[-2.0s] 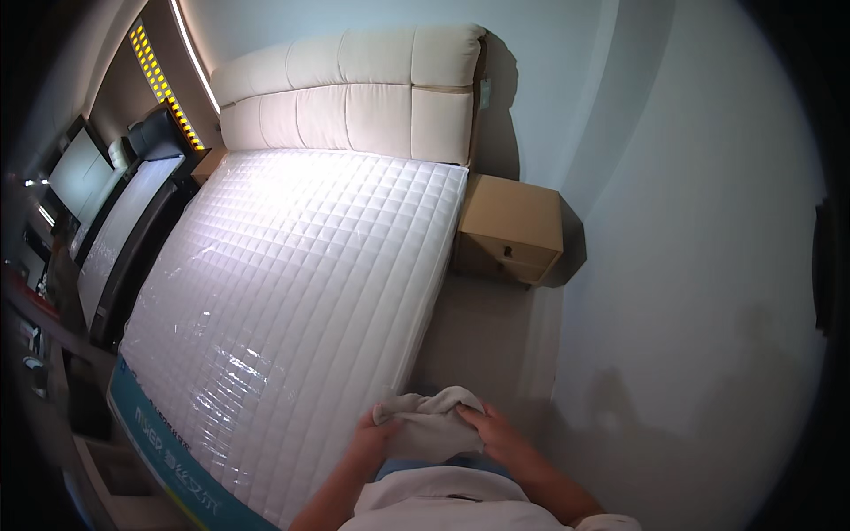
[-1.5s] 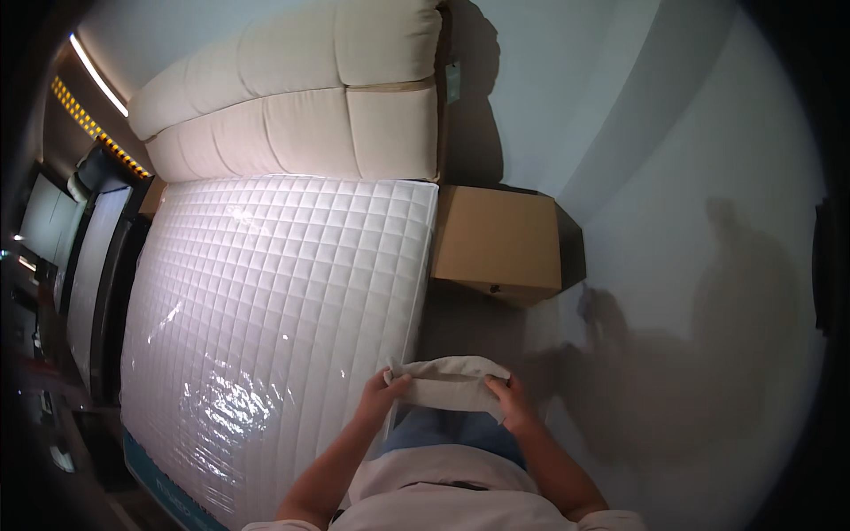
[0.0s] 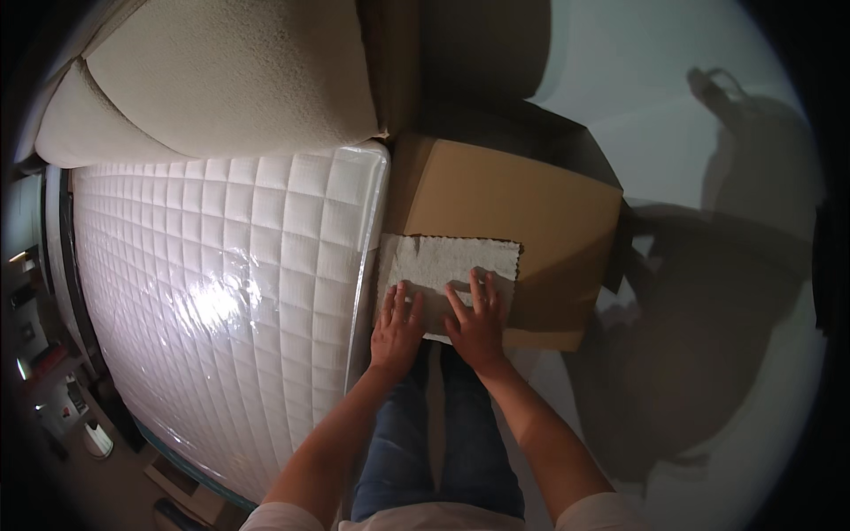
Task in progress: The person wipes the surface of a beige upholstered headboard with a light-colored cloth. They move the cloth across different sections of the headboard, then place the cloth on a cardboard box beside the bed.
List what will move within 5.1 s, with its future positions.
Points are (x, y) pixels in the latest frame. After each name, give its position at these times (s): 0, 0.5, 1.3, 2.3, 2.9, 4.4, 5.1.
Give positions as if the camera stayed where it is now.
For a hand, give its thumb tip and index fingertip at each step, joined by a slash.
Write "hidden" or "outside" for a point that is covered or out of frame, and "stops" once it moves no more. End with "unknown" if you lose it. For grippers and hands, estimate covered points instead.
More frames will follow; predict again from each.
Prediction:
light gray cleaning cloth: (448, 280) (512, 206) (475, 231) (517, 315) (415, 314) hidden hidden
left hand: (417, 325)/(418, 293) (478, 227)/(492, 195) (449, 258)/(447, 223) (495, 314)/(510, 292) (379, 319)/(374, 316) unknown
right hand: (449, 317)/(449, 288) (519, 226)/(531, 198) (489, 248)/(493, 219) (546, 344)/(556, 332) (442, 314)/(439, 302) unknown

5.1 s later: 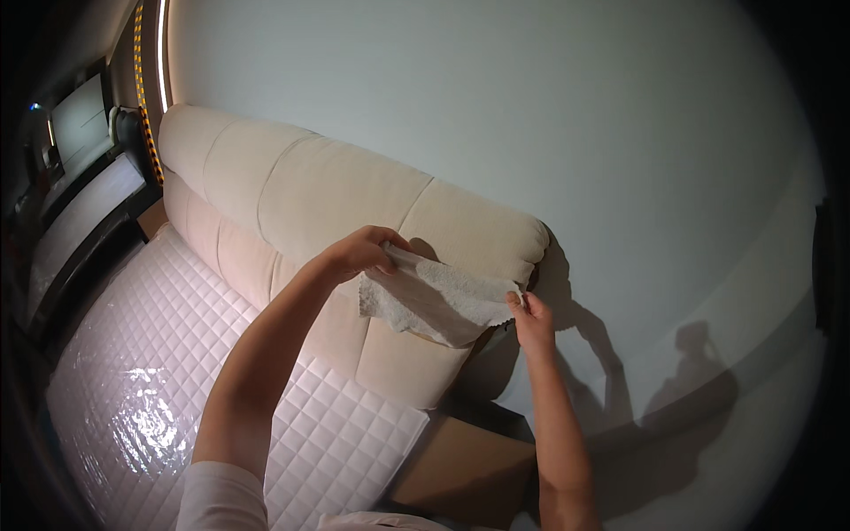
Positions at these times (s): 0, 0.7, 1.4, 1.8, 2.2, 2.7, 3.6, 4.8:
light gray cleaning cloth: (438, 297) (415, 280) (417, 265) (387, 251) (449, 258) (426, 282) (379, 289) (310, 243)
left hand: (394, 270)/(408, 251) (372, 231)/(369, 227) (383, 203)/(379, 199) (353, 189)/(352, 191) (413, 187)/(406, 187) (400, 244)/(384, 229) (312, 255)/(311, 256) (282, 193)/(282, 190)
right hand: (506, 295)/(507, 294) (485, 272)/(483, 272) (495, 255)/(488, 260) (464, 228)/(459, 240) (517, 218)/(507, 223) (489, 213)/(477, 218) (458, 240)/(459, 252) (358, 235)/(370, 236)

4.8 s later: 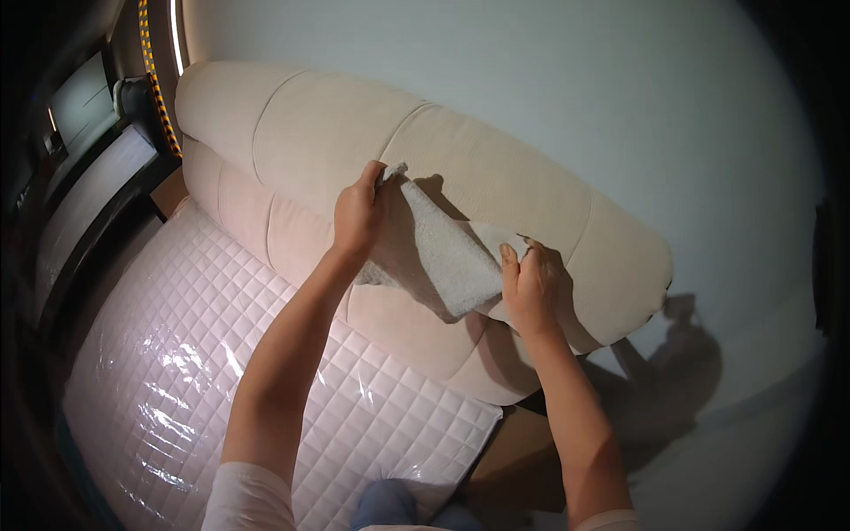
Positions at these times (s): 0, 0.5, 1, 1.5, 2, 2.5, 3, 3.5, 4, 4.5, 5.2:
light gray cleaning cloth: (437, 250) (415, 269) (435, 256) (433, 245) (434, 239) (455, 247) (484, 230) (417, 280) (414, 262) (410, 232) (404, 238)
left hand: (389, 177)/(386, 173) (371, 208)/(371, 197) (366, 204)/(358, 212) (379, 216)/(402, 183) (374, 254)/(392, 185) (393, 265)/(407, 196) (416, 233)/(436, 161) (347, 269)/(371, 199) (337, 284)/(355, 215) (329, 269)/(354, 199) (327, 281)/(332, 210)
right hand: (509, 247)/(519, 247) (468, 267)/(487, 260) (499, 241)/(509, 249) (497, 256)/(492, 220) (485, 262)/(494, 209) (504, 277)/(519, 236) (524, 261)/(551, 217) (461, 297)/(483, 247) (465, 290)/(476, 240) (467, 260)/(467, 212) (470, 258)/(472, 210)

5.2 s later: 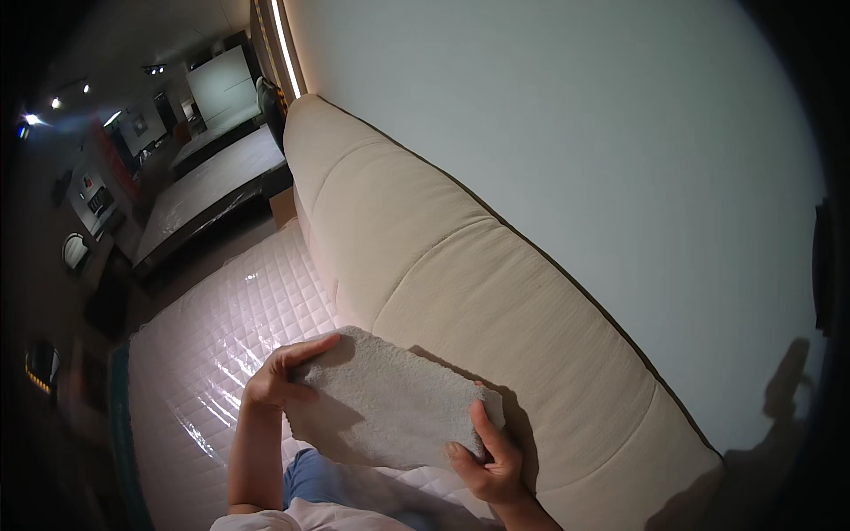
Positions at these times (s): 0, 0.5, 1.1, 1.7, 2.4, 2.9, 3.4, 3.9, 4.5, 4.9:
light gray cleaning cloth: (385, 402) (370, 245) (370, 204) (339, 278) (339, 327) (330, 224) (325, 216) (325, 284) (388, 355) (428, 398)
left hand: (307, 407)/(330, 343) (301, 225)/(367, 167) (316, 194)/(370, 147) (282, 285)/(327, 244) (284, 309)/(332, 271) (288, 219)/(321, 176) (290, 210)/(323, 167) (283, 268)/(320, 229) (349, 308)/(380, 278) (372, 351)/(401, 328)
right hand: (455, 445)/(470, 404) (437, 297)/(489, 235) (423, 252)/(478, 195) (373, 325)/(402, 271) (366, 394)/(398, 352) (349, 267)/(372, 223) (346, 241)/(366, 197) (359, 324)/(381, 285) (423, 421)/(453, 389) (462, 474)/(509, 450)

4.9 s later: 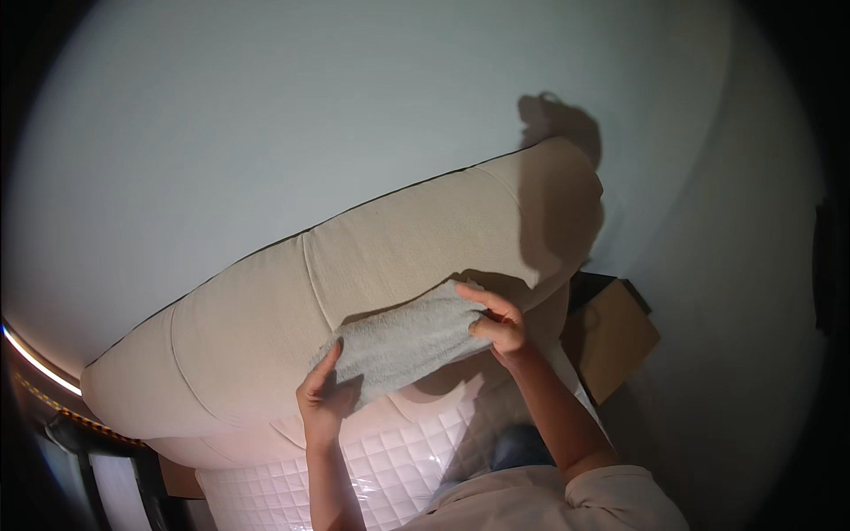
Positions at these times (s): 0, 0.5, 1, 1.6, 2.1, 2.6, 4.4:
light gray cleaning cloth: (404, 342) (471, 334) (390, 420) (461, 387) (326, 428) (289, 441) (405, 425)
left hand: (351, 389)/(339, 348) (421, 382)/(429, 346) (351, 438)/(352, 427) (425, 420)/(423, 388) (296, 455)/(288, 429) (256, 457)/(244, 431) (365, 456)/(356, 429)
right hand: (475, 329)/(460, 288) (527, 326)/(517, 298) (444, 410)/(426, 407) (518, 375)/(504, 367) (374, 418)/(357, 409) (325, 429)/(305, 420) (473, 392)/(448, 388)

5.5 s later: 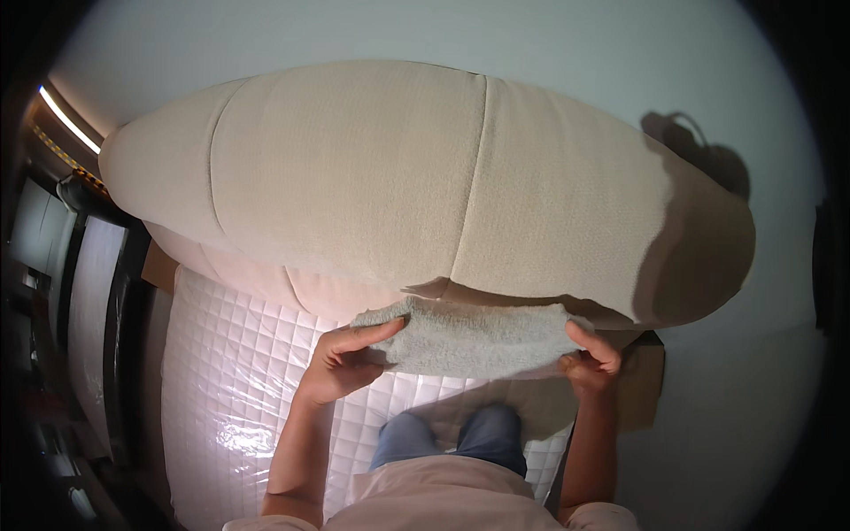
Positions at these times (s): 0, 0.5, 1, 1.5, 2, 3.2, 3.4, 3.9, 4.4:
light gray cleaning cloth: (474, 337) (374, 326) (275, 297) (213, 252) (228, 184) (557, 224) (506, 239) (638, 278) (652, 291)
left hand: (378, 368)/(396, 320) (309, 376)/(296, 326) (234, 350)/(214, 296) (175, 273)/(167, 216) (162, 216)/(170, 137) (451, 203)/(498, 119) (391, 230)/(449, 125) (556, 300)/(610, 218) (599, 316)/(647, 244)
right hand: (562, 361)/(572, 321) (481, 370)/(474, 311) (376, 307)/(354, 240) (271, 230)/(238, 182) (306, 165)/(317, 80) (631, 232)/(670, 203) (579, 270)/(613, 202) (680, 301)/(709, 259) (689, 315)/(712, 280)

